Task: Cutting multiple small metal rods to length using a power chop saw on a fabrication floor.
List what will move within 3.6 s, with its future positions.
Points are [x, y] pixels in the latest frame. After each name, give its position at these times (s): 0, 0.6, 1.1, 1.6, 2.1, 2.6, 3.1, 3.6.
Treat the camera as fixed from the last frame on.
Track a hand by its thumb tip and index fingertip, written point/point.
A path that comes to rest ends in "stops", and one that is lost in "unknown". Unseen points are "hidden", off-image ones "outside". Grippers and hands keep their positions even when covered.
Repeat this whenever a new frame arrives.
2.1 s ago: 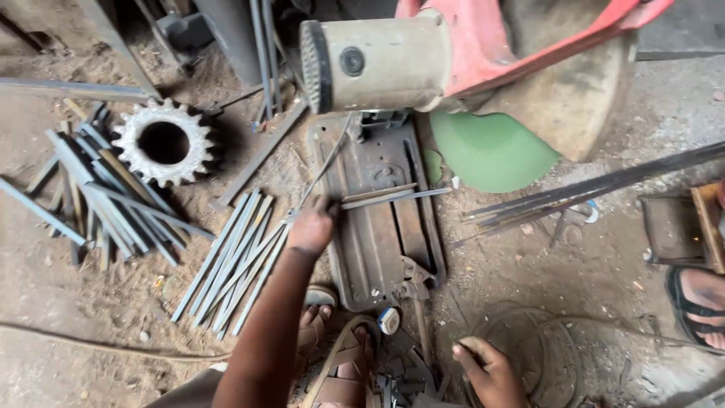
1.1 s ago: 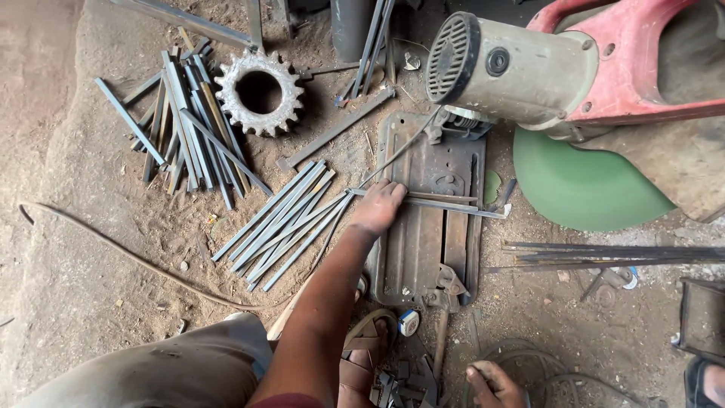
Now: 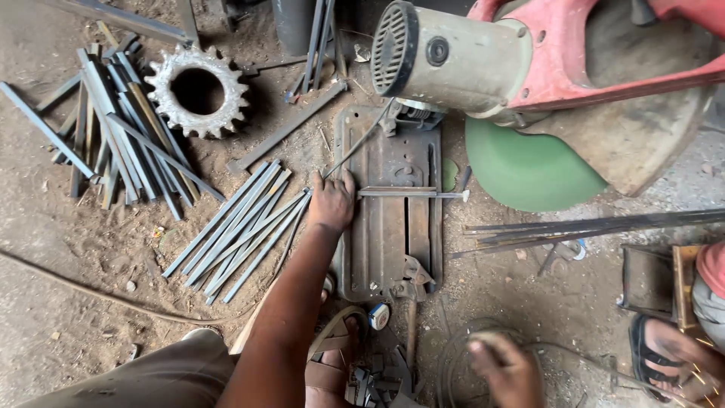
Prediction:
chop saw head with red handle: [544, 74] [544, 74] [551, 139] [506, 207] [490, 202] [480, 199] [473, 201] [469, 201]
grey square steel rod: [391, 194] [389, 201] [392, 205] [367, 208] hidden hidden hidden hidden
left hand: [347, 193]/[345, 170] [353, 197]/[356, 176] [354, 200]/[360, 179] [354, 207]/[362, 182] [350, 205]/[355, 183] [347, 207]/[339, 194] stops

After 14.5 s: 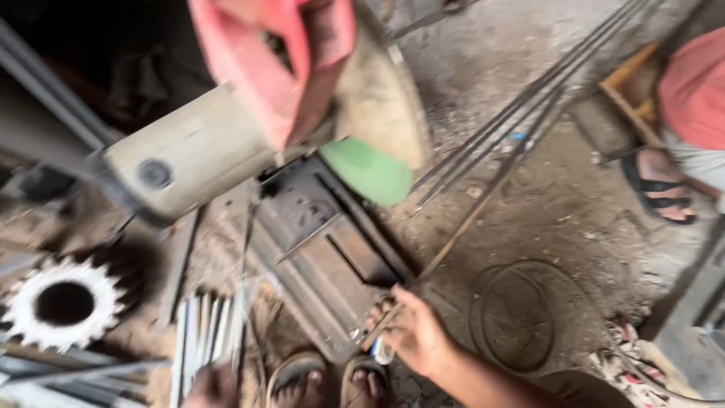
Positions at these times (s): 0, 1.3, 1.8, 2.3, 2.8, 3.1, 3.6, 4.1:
long rusty metal rod: [476, 210] [417, 183] [432, 156] [369, 215] [347, 218] [339, 209] [330, 215] [328, 221]
right hand: [394, 288]/[388, 304] [399, 212]/[387, 214] [388, 181]/[399, 180] [392, 214]/[385, 211] [469, 329]/[455, 312] [469, 315]/[456, 299] [436, 343]/[421, 319] [437, 333]/[430, 313]

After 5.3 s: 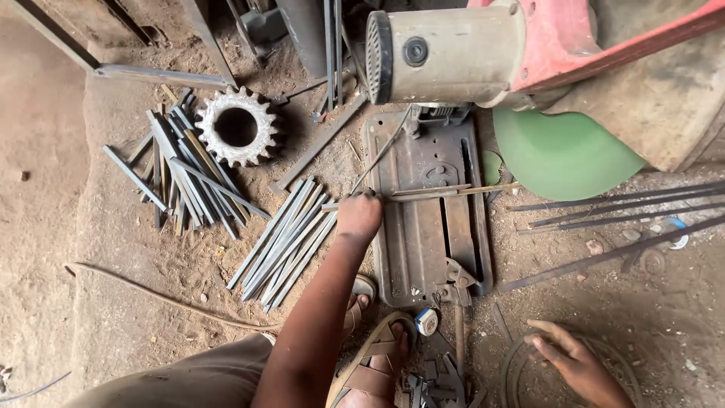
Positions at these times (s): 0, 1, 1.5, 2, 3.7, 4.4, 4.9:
chop saw head with red handle: [544, 62] [544, 62] [544, 62] [537, 77] hidden [503, 177] [484, 186]
short silver square rod: [402, 198] [413, 202] [417, 197] [411, 196] [420, 203] hidden hidden
left hand: [373, 206]/[375, 208] [373, 202]/[370, 187] [382, 196]/[378, 174] [386, 196]/[380, 184] [390, 205]/[393, 197] [400, 211]/[402, 192] [404, 212]/[402, 202]

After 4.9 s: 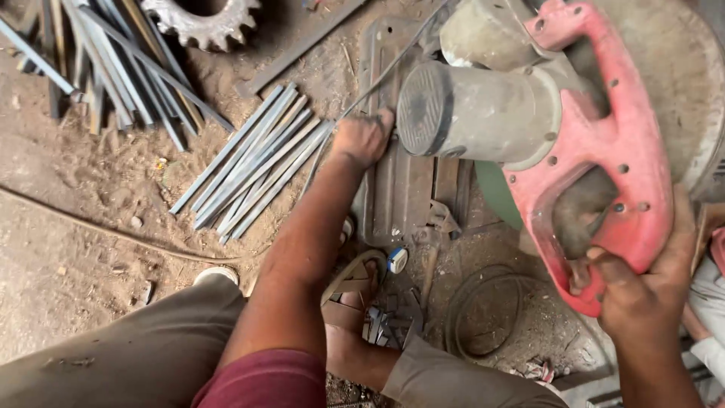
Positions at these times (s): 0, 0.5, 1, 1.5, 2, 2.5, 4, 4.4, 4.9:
chop saw head with red handle: [572, 130] [567, 136] [541, 139] [540, 133] [530, 130] [526, 131] outside stops
short silver square rod: hidden hidden hidden hidden hidden hidden [259, 119] [268, 90] [275, 93]
long rusty metal rod: hidden hidden [704, 135] outside [714, 117] [710, 116] [723, 84] [723, 84] [508, 89]
left hand: [379, 128]/[375, 115] [381, 127]/[376, 110] [370, 131]/[368, 121] [352, 125]/[347, 96] [353, 127]/[345, 94] [353, 127]/[344, 109] [240, 152]/[228, 151] [243, 142]/[229, 141] [249, 139]/[235, 137]
right hand: [597, 251]/[661, 192] [582, 252]/[650, 199] [554, 258]/[619, 209] [545, 257]/[606, 208] [537, 255]/[591, 205] [529, 254]/[580, 206] outside [492, 121]/[491, 116] [509, 98]/[506, 98]

